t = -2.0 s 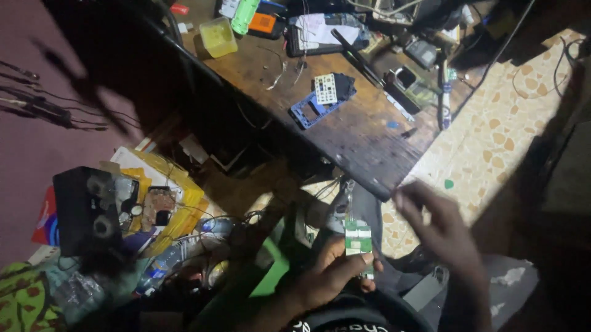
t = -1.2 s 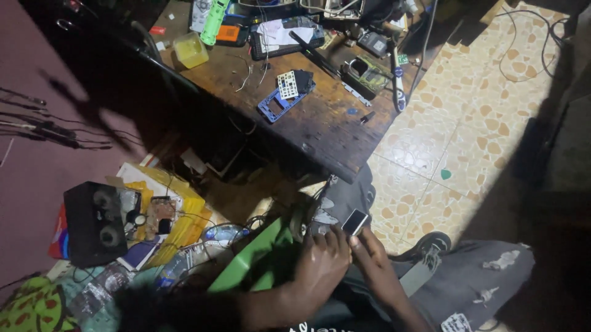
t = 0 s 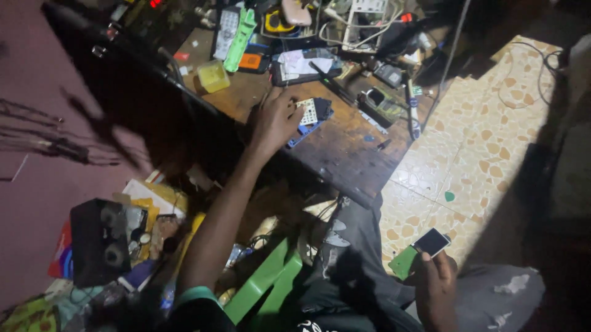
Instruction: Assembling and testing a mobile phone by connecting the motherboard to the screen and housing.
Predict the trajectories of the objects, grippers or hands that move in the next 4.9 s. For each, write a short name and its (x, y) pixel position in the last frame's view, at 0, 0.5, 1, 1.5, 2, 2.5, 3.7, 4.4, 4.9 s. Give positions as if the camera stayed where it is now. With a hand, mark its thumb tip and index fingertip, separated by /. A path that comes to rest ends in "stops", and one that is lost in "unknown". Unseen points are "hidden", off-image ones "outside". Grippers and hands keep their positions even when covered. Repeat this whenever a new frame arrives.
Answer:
green motherboard with screen: (419, 253) (418, 259) (423, 259) (417, 251) (414, 246) (411, 246) (422, 237) (447, 227) (455, 245)
blue phone housing: (304, 130) (304, 130) (304, 130) (303, 127) (299, 128) (318, 114) (306, 118) (311, 124) (321, 210)
white perforated keypad sheet: (307, 112) (323, 122) (342, 116) stops
small black plastic cover: (323, 109) (323, 109) (323, 109) (323, 109) (323, 109) (317, 109) (300, 101) (294, 100) (294, 100)
left hand: (300, 107)/(298, 95) (315, 114)/(314, 110) (303, 101)/(304, 101) (311, 144)/(292, 111) (312, 144)/(293, 119) (328, 120)/(321, 99) (303, 104)/(309, 86) (310, 139)/(300, 111) (329, 231)/(309, 196)
right hand: (428, 255)/(417, 246) (423, 261)/(414, 257) (430, 262)/(420, 249) (424, 253)/(414, 248) (420, 246)/(413, 236) (419, 247)/(409, 244) (427, 237)/(426, 222) (444, 233)/(439, 216) (447, 249)/(450, 236)

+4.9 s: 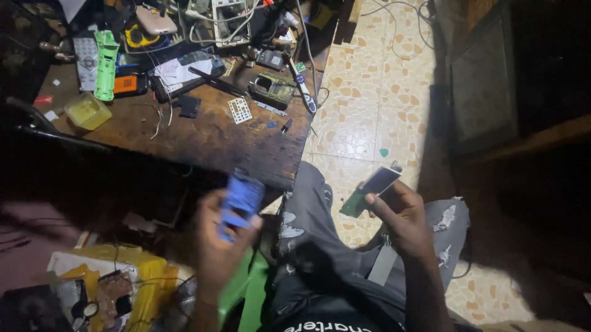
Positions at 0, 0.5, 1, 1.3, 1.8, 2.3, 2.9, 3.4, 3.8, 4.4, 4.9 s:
green motherboard with screen: (370, 191) (317, 226) (310, 235) (313, 234) (318, 227) (324, 237) (331, 244) (327, 250) (334, 255) (330, 271) (326, 269)
blue phone housing: (240, 205) (302, 237) (306, 232) (307, 232) (315, 226) (323, 235) (332, 241) (328, 245) (333, 249) (329, 266) (325, 265)
left hand: (263, 222)/(233, 196) (313, 259)/(297, 225) (305, 259)/(297, 231) (307, 257)/(302, 239) (312, 250)/(312, 236) (319, 253)/(317, 235) (330, 257)/(329, 238) (327, 262)/(327, 234) (338, 270)/(341, 239) (335, 288)/(336, 265) (329, 289)/(325, 282)
right hand: (364, 197)/(364, 185) (315, 229)/(318, 223) (301, 248)/(307, 239) (308, 245)/(316, 235) (317, 234)/(334, 214) (326, 249)/(312, 239) (338, 257)/(323, 241) (337, 265)/(321, 246) (342, 272)/(328, 263) (344, 284)/(333, 283) (337, 280)/(336, 284)

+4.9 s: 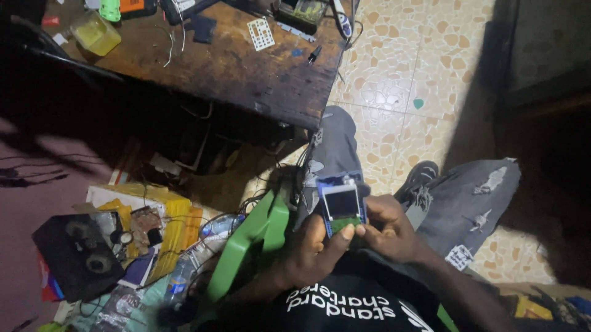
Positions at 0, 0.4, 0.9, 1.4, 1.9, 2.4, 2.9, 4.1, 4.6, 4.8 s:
green motherboard with screen: (344, 217) (360, 204) (359, 198) (357, 195) (367, 201) (364, 203) (358, 202) (351, 184) (356, 196) (358, 196)
blue phone housing: (344, 212) (359, 199) (359, 193) (358, 191) (367, 197) (365, 198) (359, 197) (351, 174) (355, 187) (358, 188)
left hand: (347, 237)/(342, 230) (331, 219)/(352, 194) (331, 228)/(331, 208) (337, 227)/(334, 225) (334, 241)/(330, 233) (339, 233)/(341, 214) (354, 226)/(355, 196) (364, 209)/(362, 178) (368, 218)/(362, 198) (365, 214)/(356, 188)
right hand: (356, 228)/(355, 233) (370, 215)/(352, 204) (370, 211)/(354, 196) (369, 210)/(355, 193) (375, 217)/(363, 197) (374, 221)/(362, 205) (368, 216)/(353, 201) (364, 229)/(360, 212) (386, 172)/(385, 161) (386, 172)/(383, 162)

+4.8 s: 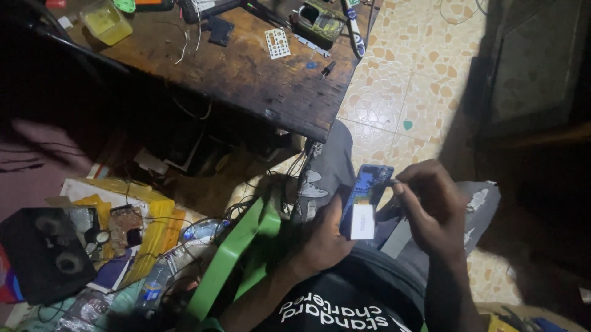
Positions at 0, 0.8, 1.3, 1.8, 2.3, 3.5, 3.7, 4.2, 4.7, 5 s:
green motherboard with screen: (365, 207) (365, 208) (362, 207) (363, 210) (363, 223) (361, 235) (362, 246) (369, 238) (367, 234) (365, 230)
blue phone housing: (366, 200) (364, 202) (362, 202) (362, 204) (364, 211) (367, 221) (368, 224) (369, 229) (363, 221) (365, 220)
left hand: (371, 225)/(363, 200) (365, 232)/(360, 196) (362, 227)/(357, 198) (365, 232)/(361, 210) (349, 239)/(351, 225) (362, 235)/(365, 217) (361, 250)/(358, 232) (372, 263)/(370, 230) (367, 261)/(365, 204) (366, 254)/(370, 220)
right hand: (397, 186)/(395, 177) (393, 181)/(386, 171) (391, 186)/(383, 176) (396, 199)/(388, 184) (394, 212)/(390, 199) (401, 227)/(400, 212) (401, 225)/(393, 215) (392, 211)/(391, 199) (375, 200)/(366, 202) (375, 194)/(362, 199)

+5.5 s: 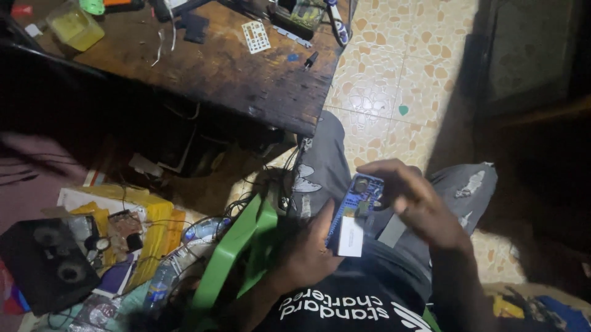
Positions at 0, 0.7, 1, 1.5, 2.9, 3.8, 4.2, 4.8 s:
green motherboard with screen: (354, 220) (360, 229) (362, 231) (363, 230) (365, 227) (363, 232) (365, 232) (365, 227)
blue phone housing: (355, 213) (359, 220) (360, 222) (362, 220) (365, 219) (362, 224) (364, 224) (365, 217)
left hand: (358, 243)/(355, 210) (356, 248)/(358, 222) (361, 251)/(361, 221) (353, 245)/(345, 202) (370, 244)/(370, 210) (369, 253)/(366, 216) (372, 250)/(374, 211) (372, 246)/(370, 216)
right hand: (387, 199)/(360, 174) (386, 195)/(371, 189) (387, 196)/(371, 188) (389, 195)/(373, 187) (389, 195)/(368, 186) (391, 202)/(367, 189) (393, 206)/(372, 191) (390, 193)/(372, 185)

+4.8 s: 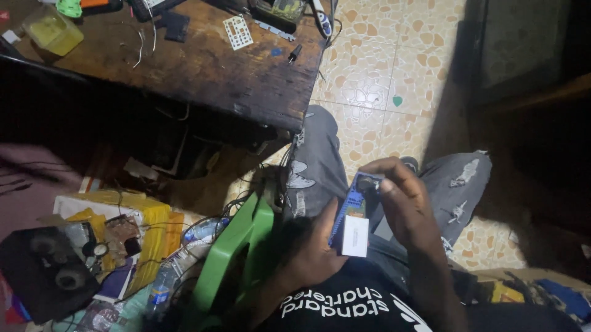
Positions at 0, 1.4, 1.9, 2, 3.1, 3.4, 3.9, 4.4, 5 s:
green motherboard with screen: (357, 220) (361, 223) (356, 219) (352, 212) (270, 191) (239, 195) (277, 183) (387, 206) (385, 219)
blue phone housing: (356, 210) (358, 210) (354, 208) (351, 205) (267, 185) (236, 190) (272, 180) (387, 198) (387, 206)
small black plastic cover: (175, 26) (175, 26) (175, 26) (175, 26) (175, 26) (198, 61) (256, 146) (408, 173) (397, 192)
left hand: (365, 239)/(362, 209) (367, 244)/(359, 211) (362, 232)/(359, 210) (360, 231)/(358, 204) (282, 213)/(267, 179) (254, 211)/(245, 194) (288, 206)/(280, 161) (399, 247)/(400, 183) (384, 196)/(383, 178)
right hand: (380, 186)/(363, 178) (360, 182)/(356, 182) (363, 185)/(358, 171) (367, 201)/(370, 171) (260, 94)/(255, 84) (196, 27)/(199, 12) (287, 141)/(272, 124) (418, 168)/(425, 162) (415, 190)/(410, 178)

